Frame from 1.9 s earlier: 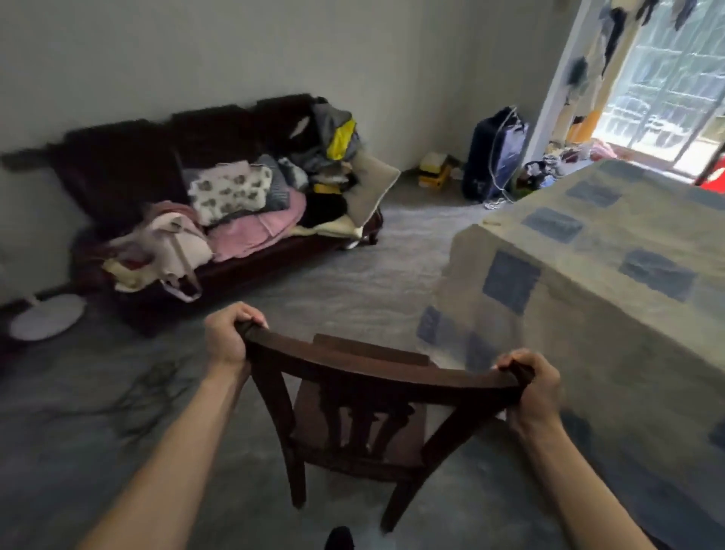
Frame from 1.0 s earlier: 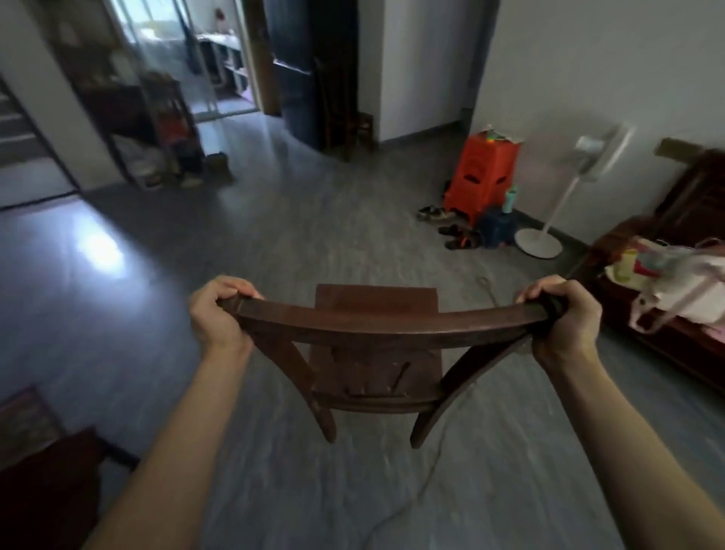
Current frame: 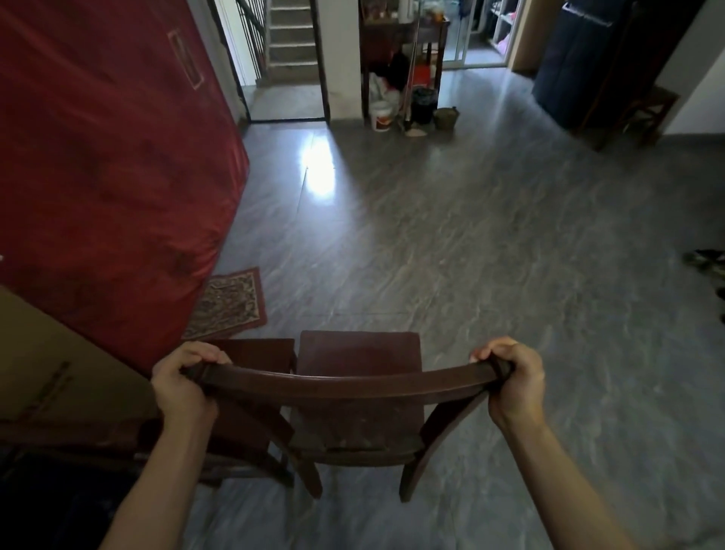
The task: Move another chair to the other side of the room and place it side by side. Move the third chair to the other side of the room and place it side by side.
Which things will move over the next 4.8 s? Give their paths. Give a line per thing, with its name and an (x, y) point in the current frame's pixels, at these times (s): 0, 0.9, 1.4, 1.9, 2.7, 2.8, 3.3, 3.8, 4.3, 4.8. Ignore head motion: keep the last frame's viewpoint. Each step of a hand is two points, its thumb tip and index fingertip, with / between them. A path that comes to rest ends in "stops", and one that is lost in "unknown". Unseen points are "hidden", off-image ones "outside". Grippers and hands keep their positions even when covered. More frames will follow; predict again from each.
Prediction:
dark brown wooden chair: (358, 408) (347, 421) (346, 426) (350, 434) stops
left hand: (199, 356)/(208, 360) (195, 418)/(203, 425) (193, 436)/(214, 433) (279, 330)/(298, 320) unknown
right hand: (493, 353)/(478, 357) (474, 413)/(457, 420) (473, 426)/(449, 431) (558, 388)/(517, 373) unknown

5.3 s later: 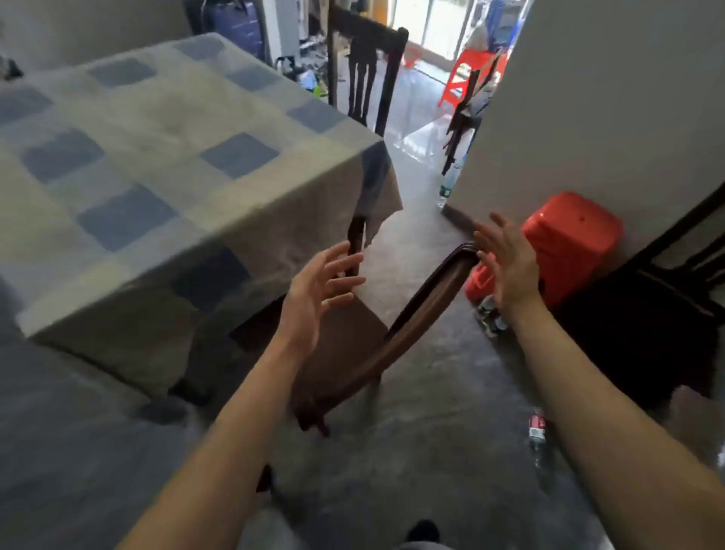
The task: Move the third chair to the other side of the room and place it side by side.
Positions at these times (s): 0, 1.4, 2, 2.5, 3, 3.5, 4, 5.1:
dark brown wooden chair: (357, 340) (338, 364) (285, 508) outside outside outside outside hidden
left hand: (323, 251)/(349, 246) (281, 409)/(311, 416) outside unknown
right hand: (506, 224)/(486, 219) (453, 242)/(455, 249) (301, 339)/(306, 354) outside outside unknown

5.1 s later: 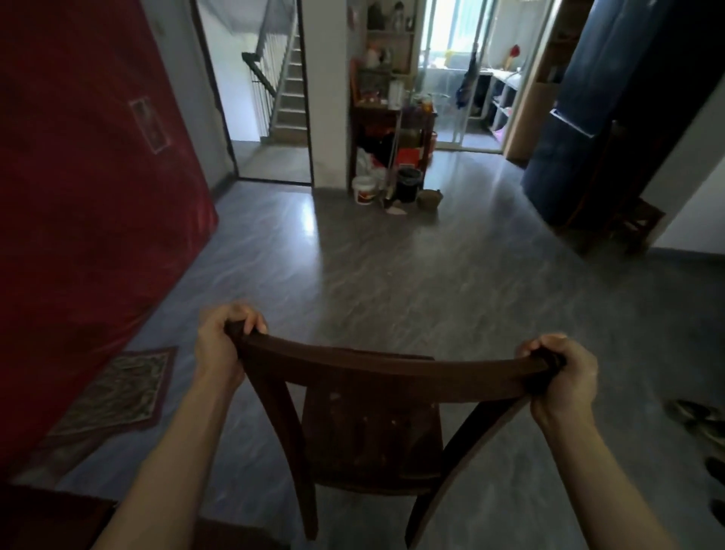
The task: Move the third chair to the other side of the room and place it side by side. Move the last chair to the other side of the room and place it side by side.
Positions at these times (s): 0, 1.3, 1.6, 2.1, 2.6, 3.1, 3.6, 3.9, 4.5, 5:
dark brown wooden chair: (372, 425) (103, 205) (70, 197) (29, 224) outside outside (9, 255) (9, 255) hidden hidden
left hand: (246, 314)/(250, 326) outside outside outside outside outside outside (112, 172)/(130, 176) (404, 234)/(423, 255) outside
right hand: (544, 341)/(543, 350) (175, 172)/(171, 170) (147, 172)/(144, 173) (120, 220)/(110, 220) (95, 250)/(88, 251) (72, 279)/(67, 281) (93, 231)/(94, 228) (190, 198)/(193, 193) (438, 366)/(467, 361) unknown

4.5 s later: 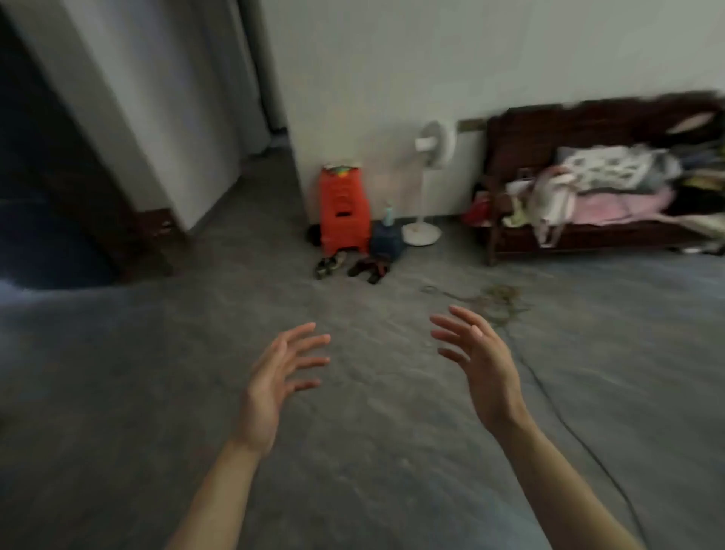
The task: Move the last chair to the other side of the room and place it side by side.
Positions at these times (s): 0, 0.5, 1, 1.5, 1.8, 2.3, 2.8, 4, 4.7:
left hand: (289, 341)/(314, 331) (574, 213)/(591, 220) (723, 122)/outside outside outside outside outside outside outside
right hand: (468, 324)/(450, 308) outside outside outside outside outside outside outside outside

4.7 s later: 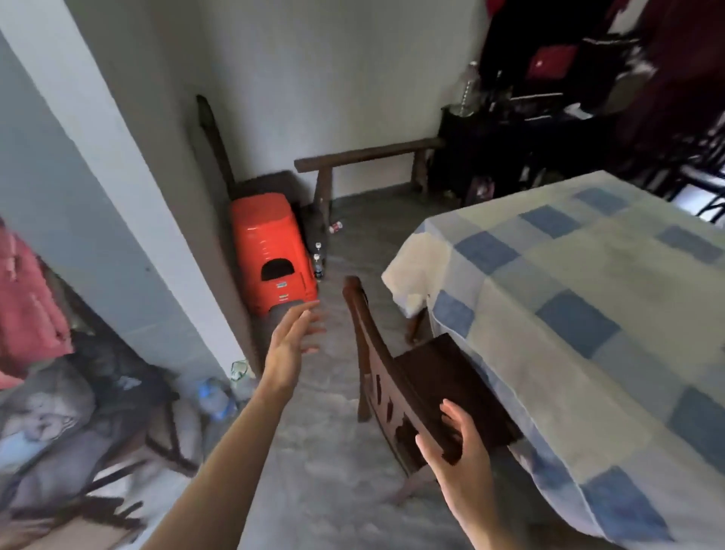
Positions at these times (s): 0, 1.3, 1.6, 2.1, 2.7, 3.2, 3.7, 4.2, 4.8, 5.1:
dark brown wooden chair: (417, 397) (407, 415) (415, 511) outside outside outside outside outside outside outside
left hand: (310, 312)/(322, 305) (383, 284)/(383, 290) (440, 333)/(438, 342) outside outside outside outside outside outside outside
right hand: (416, 441)/(438, 404) (483, 474)/(471, 466) outside unknown

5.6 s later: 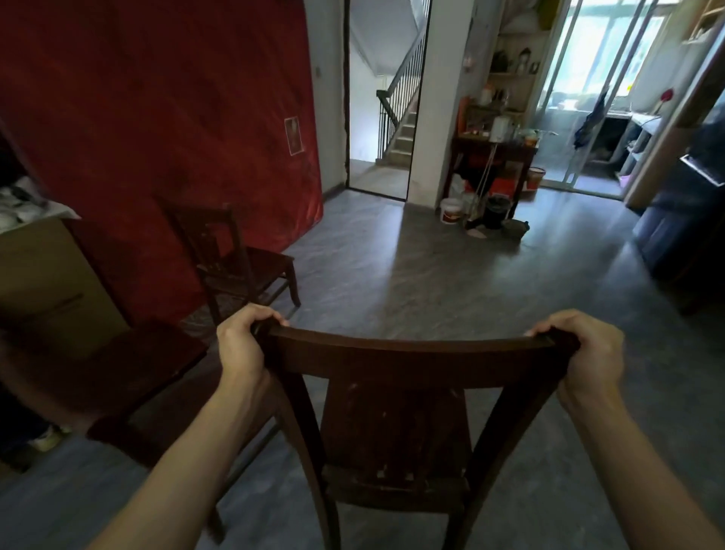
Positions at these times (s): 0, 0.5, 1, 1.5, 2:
dark brown wooden chair: (397, 429) (321, 252) (290, 230) (284, 233) (278, 237)
left hand: (272, 311)/(278, 318) (271, 213)/(275, 217) (251, 200)/(257, 205) (244, 207)/(249, 211) (233, 213)/(239, 217)
right hand: (555, 328)/(540, 329) (400, 212)/(392, 214) (346, 220)/(339, 220) (328, 233)/(322, 234) (313, 249)/(310, 250)

